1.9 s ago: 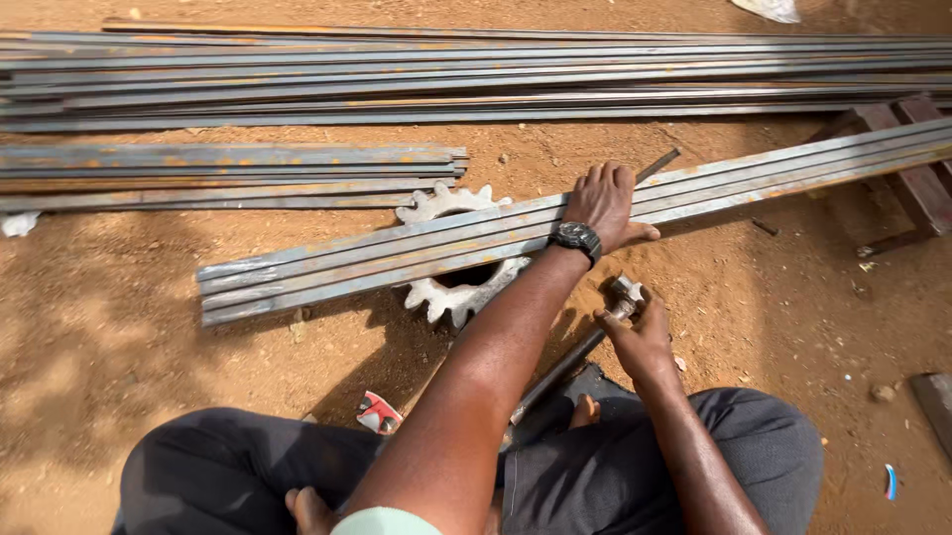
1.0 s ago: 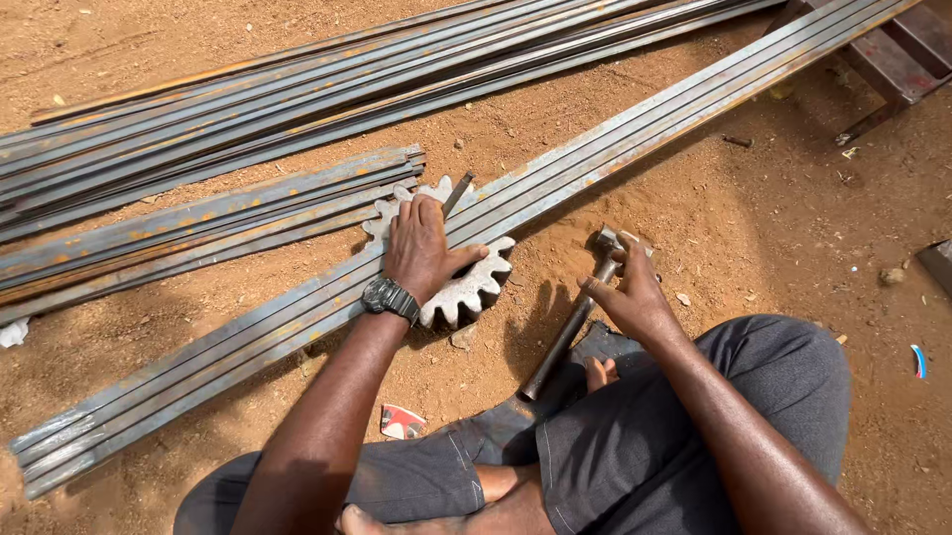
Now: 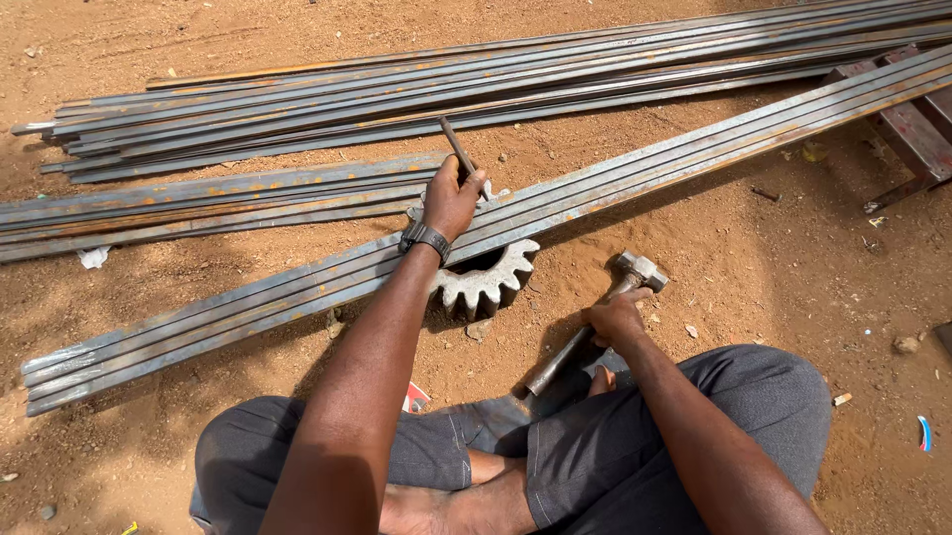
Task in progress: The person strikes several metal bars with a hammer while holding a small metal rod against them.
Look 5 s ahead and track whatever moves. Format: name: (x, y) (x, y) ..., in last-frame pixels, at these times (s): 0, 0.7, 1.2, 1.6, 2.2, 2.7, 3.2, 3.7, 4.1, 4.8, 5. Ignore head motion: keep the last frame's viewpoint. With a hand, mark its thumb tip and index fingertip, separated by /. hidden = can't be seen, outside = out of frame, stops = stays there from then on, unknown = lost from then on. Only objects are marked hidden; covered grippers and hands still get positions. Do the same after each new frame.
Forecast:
metal hammer: (598, 318) (634, 281) (647, 275) (864, 102) (628, 263) (620, 280) (810, 175) (634, 258) (628, 290) (624, 288) (620, 285)
small metal rod (chisel): (463, 156) (475, 155) (484, 155) (511, 170) (486, 155) (495, 161) (515, 184) (499, 167) stops
left hand: (481, 174)/(473, 172) (495, 173)/(485, 172) (502, 178)/(489, 183) (515, 191)/(505, 187) (508, 177)/(498, 181) (516, 185)/(500, 185) (519, 204)/(513, 188) (514, 190)/(504, 191) (517, 195)/(506, 192) stops
right hand: (588, 309)/(634, 297) (631, 262)/(625, 260) (641, 252)/(642, 256) (744, 154)/(794, 78) (615, 289)/(617, 294) (606, 302)/(609, 306) (709, 247)/(700, 243) (619, 269)/(622, 288) (622, 296)/(618, 314) (612, 296)/(613, 316) (609, 296)/(612, 318)

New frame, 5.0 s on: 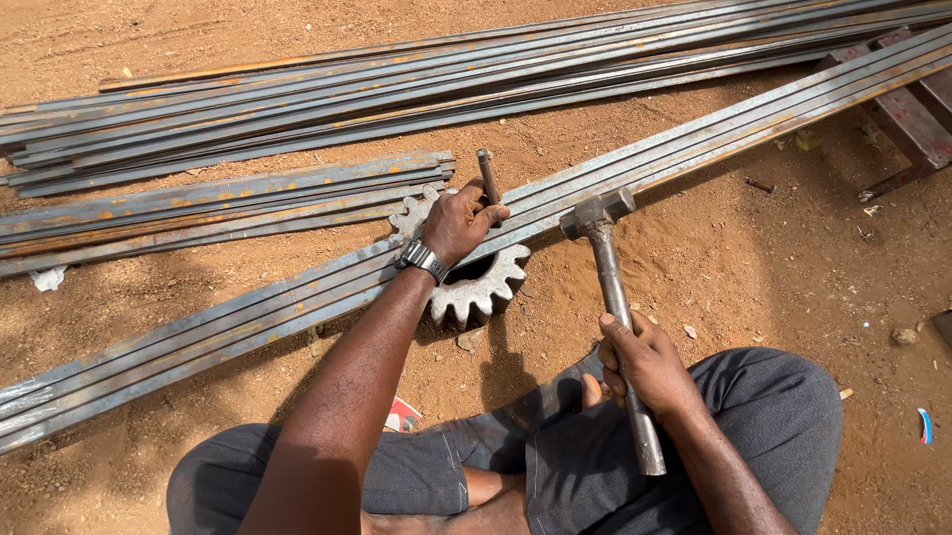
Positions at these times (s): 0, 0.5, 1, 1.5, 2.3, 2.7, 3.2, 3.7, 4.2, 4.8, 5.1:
metal hammer: (616, 305) (624, 299) (588, 238) (654, 314) (649, 304) (951, 278) (638, 297) (652, 309) (638, 305) (644, 313) (642, 315)
small metal rod (chisel): (489, 183) (503, 194) (508, 195) (493, 188) (509, 201) (515, 214) (496, 190) (572, 150) (600, 141) (510, 189) (415, 229)
bundle of four long metal bars: (495, 221) (495, 221) (495, 221) (495, 221) (495, 221) (495, 221) (495, 221) (489, 214) (484, 216) (412, 253) (372, 282)
left hand: (508, 210)/(495, 210) (513, 216)/(503, 207) (512, 214)/(508, 204) (511, 218)/(494, 217) (516, 228)/(503, 223) (518, 233)/(512, 215) (499, 217)/(494, 219) (570, 199)/(547, 160) (605, 198)/(576, 152) (521, 246)/(492, 199) (442, 286)/(407, 232)
right hand: (605, 317)/(609, 339) (615, 315)/(618, 333) (594, 248)/(612, 271) (650, 313)/(640, 339) (643, 313)/(637, 332) (809, 309)/(790, 293) (631, 312)/(630, 333) (640, 295)/(643, 298) (630, 297)/(631, 301) (637, 302)/(638, 307) (636, 308)/(633, 309)

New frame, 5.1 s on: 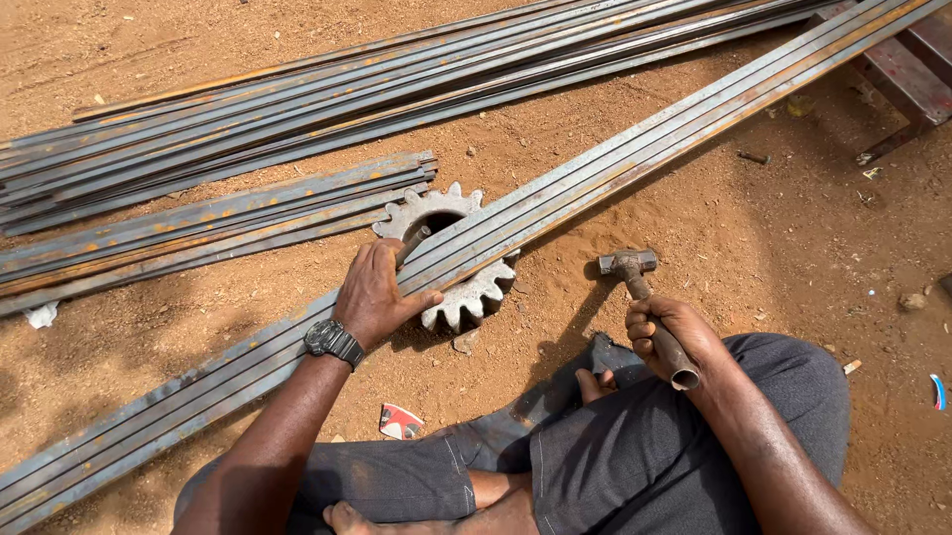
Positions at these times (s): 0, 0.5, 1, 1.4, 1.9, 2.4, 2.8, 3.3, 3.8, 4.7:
metal hammer: (649, 309) (643, 309) (646, 311) (640, 305) (639, 307) (638, 307) (635, 307) (820, 158) (620, 287) (626, 292)
small metal rod (chisel): (411, 245) (407, 254) (399, 182) (434, 168) (438, 171) (441, 170) (459, 169) (481, 186) (451, 177) (463, 177)
bundle of four long metal bars: (372, 303) (370, 311) (385, 281) stops
left hand: (443, 299)/(403, 249) (440, 307)/(401, 257) (425, 222)/(415, 206) (460, 186)/(453, 184) (465, 189)/(453, 189) (467, 190)/(455, 190) (478, 194)/(462, 182) (487, 208)/(478, 188) (483, 197)/(470, 194) (489, 203)/(472, 193)
right hand: (642, 303)/(639, 303) (633, 300)/(629, 291) (636, 300)/(632, 295) (634, 300)/(629, 297) (632, 298)/(627, 297) (632, 301)/(629, 300) (624, 306)/(622, 310) (660, 247)/(666, 245) (608, 311)/(618, 323) (616, 308)/(615, 320)

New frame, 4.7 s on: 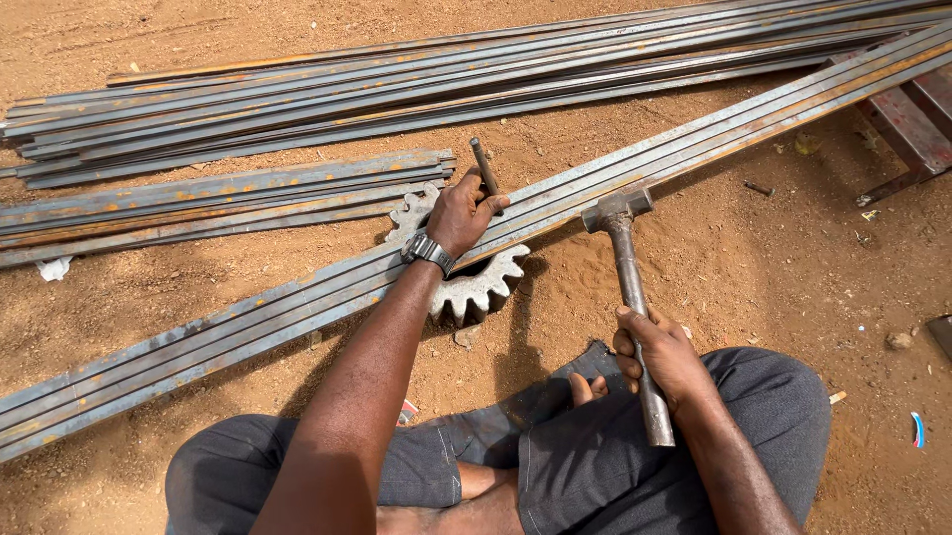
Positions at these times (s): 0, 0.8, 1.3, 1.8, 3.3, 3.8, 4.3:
metal hammer: (634, 297) (784, 164) (631, 301) (631, 296) (630, 307) (627, 305) (871, 316)
small metal rod (chisel): (485, 171) (508, 187) (488, 170) (495, 179) (496, 182) (502, 187) (521, 203)
left hand: (508, 199)/(492, 187) (514, 210)/(506, 193) (508, 201)/(496, 199) (514, 211)/(501, 207) (511, 217)/(498, 212) (514, 220)/(503, 211) (518, 228)/(518, 207)
right hand: (623, 311)/(620, 323) (668, 269)/(672, 285) (628, 314)/(627, 339) (629, 307)/(626, 332) (628, 317)/(622, 342) (626, 314)/(622, 339) (779, 331)/(756, 321)

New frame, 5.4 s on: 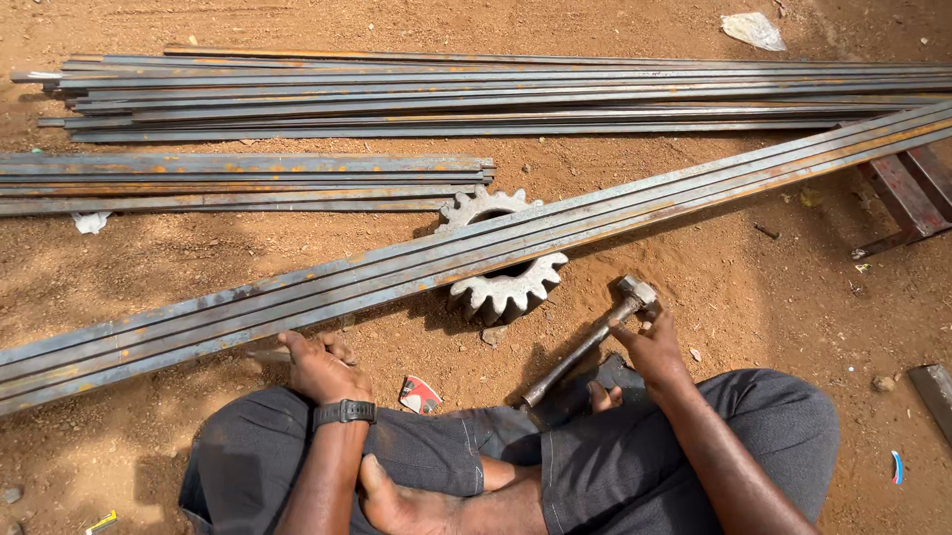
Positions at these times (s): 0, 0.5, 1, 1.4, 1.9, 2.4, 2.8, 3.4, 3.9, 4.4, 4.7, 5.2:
metal hammer: (592, 339) (580, 323) (580, 323) (580, 323) (580, 323) (580, 323) (580, 323) (580, 323) (580, 323) (598, 325) (643, 336) (568, 355)
small metal rod (chisel): (274, 355) (316, 311) (277, 310) (119, 332) (73, 348) (35, 372) (82, 346) (107, 362) (40, 385) (395, 236) (416, 234) (416, 236)
bundle of four long metal bars: (416, 266) (402, 265) (369, 272) (304, 283) (324, 290) (292, 303) (252, 296) (254, 302) (252, 293) (288, 276) stops
left hand: (287, 325)/(315, 337) (295, 298)/(317, 266) (262, 294)/(271, 264) (104, 359)/(137, 331) (63, 376)/(95, 345) (22, 387)/(53, 347) (51, 379)/(88, 347) (85, 361)/(107, 334) (13, 370)/(42, 357) (426, 236)/(411, 227) (446, 242)/(431, 232) (449, 245)/(436, 237)
right hand: (610, 324)/(642, 302) (704, 208)/(669, 152) (670, 214)/(646, 170) (568, 251)/(547, 192) (694, 233)/(694, 180) (656, 240)/(664, 194) (611, 245)/(619, 201) (599, 245)/(610, 200) (604, 265)/(654, 207) (593, 322)/(601, 321) (639, 315)/(634, 313) (559, 369)/(574, 331)

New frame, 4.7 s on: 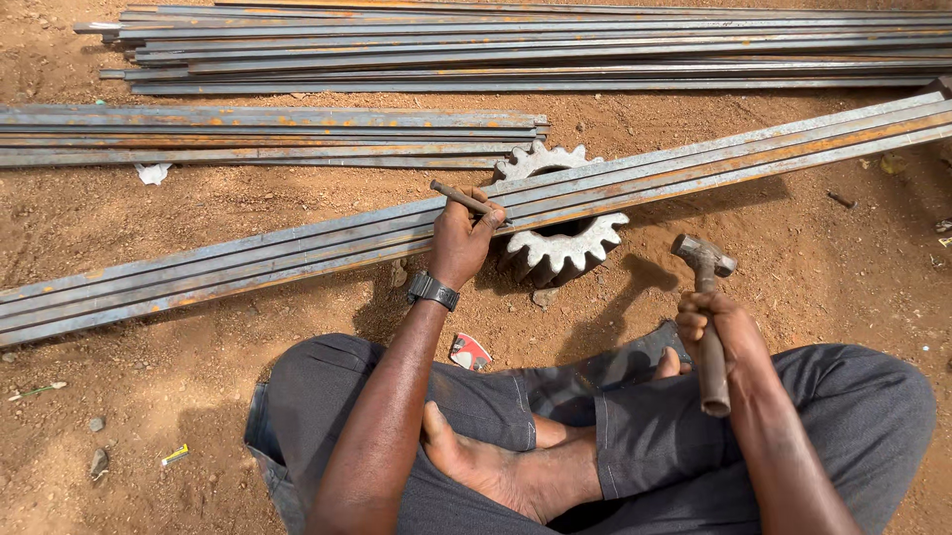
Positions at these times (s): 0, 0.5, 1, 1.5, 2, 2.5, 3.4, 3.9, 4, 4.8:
metal hammer: (707, 315) (631, 333) (628, 332) (628, 333) (853, 215) (629, 322) (627, 314) (629, 316) (629, 317) (598, 182)
small metal rod (chisel): (467, 202) (468, 204) (468, 204) (478, 204) (508, 206) (458, 179) (468, 176) (470, 173) (473, 174) (515, 181)
left hand: (497, 211)/(483, 201) (501, 214)/(488, 206) (502, 216)/(490, 208) (505, 220)/(493, 211) (496, 224)/(496, 202) (496, 194)/(484, 184) (497, 196)/(483, 182) (498, 196)/(484, 180) (501, 196)/(487, 179) (515, 211)/(501, 195)
right hand: (698, 292)/(692, 290) (616, 346)/(631, 307) (613, 350)/(629, 315) (618, 349)/(634, 312) (692, 282)/(836, 173) (610, 330)/(630, 274) (614, 329)/(636, 277) (614, 332)/(636, 280) (615, 333)/(637, 281) (600, 186)/(620, 89)

